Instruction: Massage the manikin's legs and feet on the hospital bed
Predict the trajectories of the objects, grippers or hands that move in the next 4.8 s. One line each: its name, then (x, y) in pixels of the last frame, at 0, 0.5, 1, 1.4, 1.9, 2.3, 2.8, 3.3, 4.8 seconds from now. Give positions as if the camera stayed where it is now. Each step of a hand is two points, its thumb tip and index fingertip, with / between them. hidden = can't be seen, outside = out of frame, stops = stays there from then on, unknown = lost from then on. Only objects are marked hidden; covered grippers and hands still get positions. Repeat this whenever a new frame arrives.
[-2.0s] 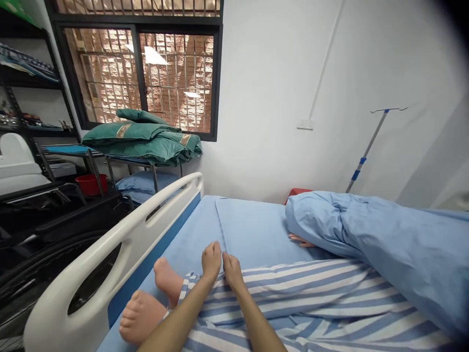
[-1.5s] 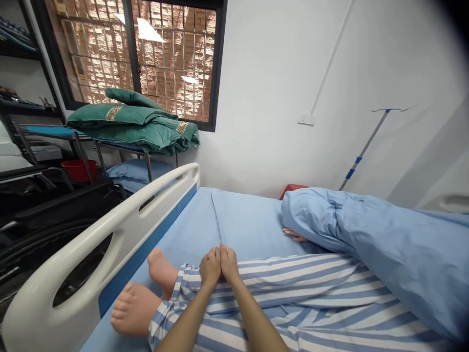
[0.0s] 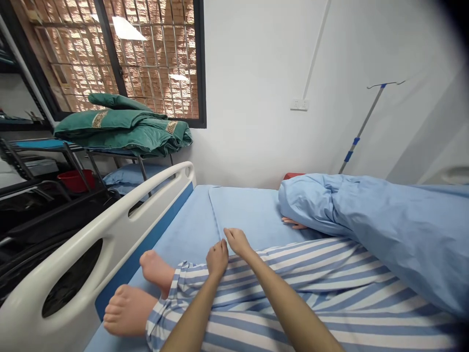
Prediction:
left hand: (224, 240)/(225, 246) (224, 241)/(226, 246) (225, 240)/(227, 249) (228, 219)/(232, 230) (235, 240)/(236, 248) (234, 239)/(234, 246) (232, 240)/(235, 247) (235, 241)/(237, 249) (248, 239)/(250, 247)
right hand: (225, 228)/(227, 242) (231, 218)/(230, 232) (233, 236)/(229, 248) (238, 234)/(235, 247) (241, 234)/(238, 245) (238, 236)/(234, 247) (246, 212)/(246, 227) (247, 237)/(250, 250) (254, 233)/(255, 245)

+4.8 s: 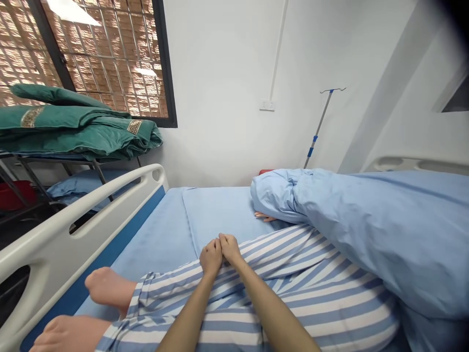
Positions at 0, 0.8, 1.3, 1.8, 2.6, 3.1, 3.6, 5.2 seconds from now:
left hand: (217, 240)/(220, 248) (219, 240)/(221, 252) (239, 232)/(242, 241) (240, 236)/(241, 247) (253, 232)/(255, 241) (257, 233)/(255, 242) (263, 223)/(265, 230) (274, 225)/(275, 235)
right hand: (222, 233)/(223, 245) (239, 229)/(242, 241) (245, 226)/(246, 237) (252, 223)/(255, 234) (259, 220)/(261, 231) (264, 224)/(264, 235) (269, 220)/(265, 230) (286, 210)/(277, 216)

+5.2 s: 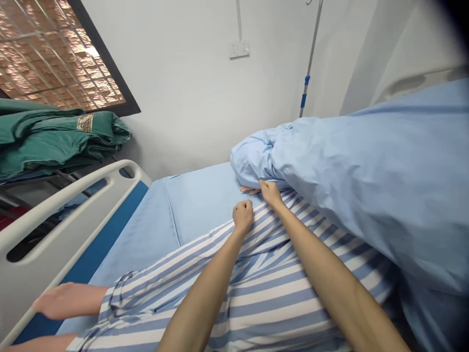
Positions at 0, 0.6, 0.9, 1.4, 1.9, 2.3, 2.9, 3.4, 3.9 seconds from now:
left hand: (248, 202)/(250, 212) (168, 235)/(165, 253) unknown
right hand: (259, 181)/(253, 190) (259, 189)/(256, 194) (253, 194)/(253, 196) (220, 237)/(227, 247) (68, 327)/(85, 340) (85, 322)/(93, 340) (114, 307)/(116, 327) (75, 321)/(89, 337) (114, 322)/(118, 341)

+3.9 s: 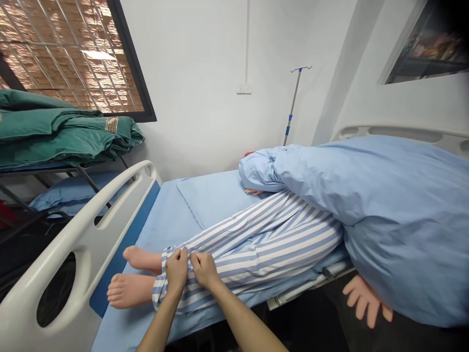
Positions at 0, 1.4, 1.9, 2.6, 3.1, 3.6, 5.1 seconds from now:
left hand: (186, 247)/(185, 260) (209, 244)/(212, 251) (210, 248)/(213, 255) (217, 242)/(221, 254) (221, 243)/(224, 255) (228, 234)/(229, 246) (238, 239)/(240, 251)
right hand: (193, 253)/(193, 268) (214, 243)/(210, 256) (214, 240)/(213, 254) (224, 240)/(221, 254) (228, 236)/(226, 249) (234, 237)/(230, 250) (242, 236)/(240, 247)

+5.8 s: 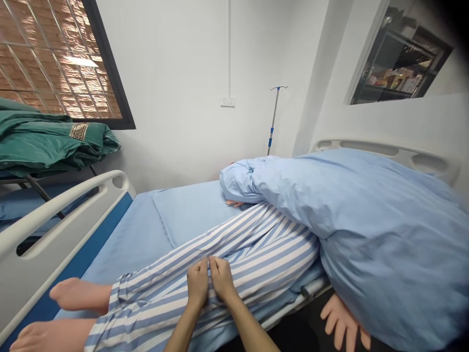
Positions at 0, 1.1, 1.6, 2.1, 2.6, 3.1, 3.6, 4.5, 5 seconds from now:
left hand: (207, 259)/(207, 274) (215, 259)/(216, 274) (223, 257)/(227, 269) (225, 258)/(227, 272) (233, 253)/(237, 265) (234, 259)/(239, 270) (232, 248)/(236, 266) (240, 253)/(242, 265) (249, 248)/(252, 260)
right hand: (212, 258)/(210, 273) (224, 255)/(225, 270) (226, 253)/(224, 266) (228, 251)/(229, 265) (235, 248)/(234, 262) (235, 247)/(238, 262) (242, 249)/(242, 263) (243, 245)/(244, 258) (253, 242)/(253, 254)

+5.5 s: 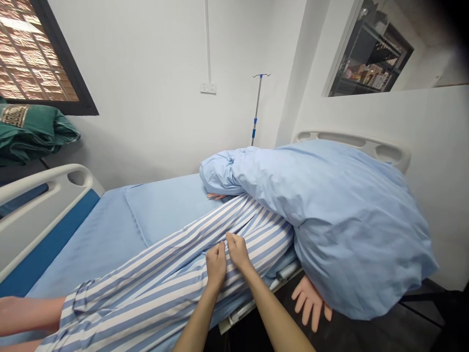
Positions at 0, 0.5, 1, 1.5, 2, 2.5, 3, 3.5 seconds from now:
left hand: (223, 244)/(225, 256) (228, 229)/(228, 243) (232, 238)/(233, 250) (237, 230)/(239, 243) (236, 233)/(239, 245) (237, 226)/(242, 238) (240, 230)/(243, 244) (248, 223)/(251, 236)
right hand: (228, 233)/(230, 247) (235, 232)/(235, 245) (235, 229)/(238, 242) (241, 228)/(240, 240) (239, 226)/(242, 239) (244, 226)/(244, 238) (249, 220)/(251, 233) (253, 225)/(253, 237)

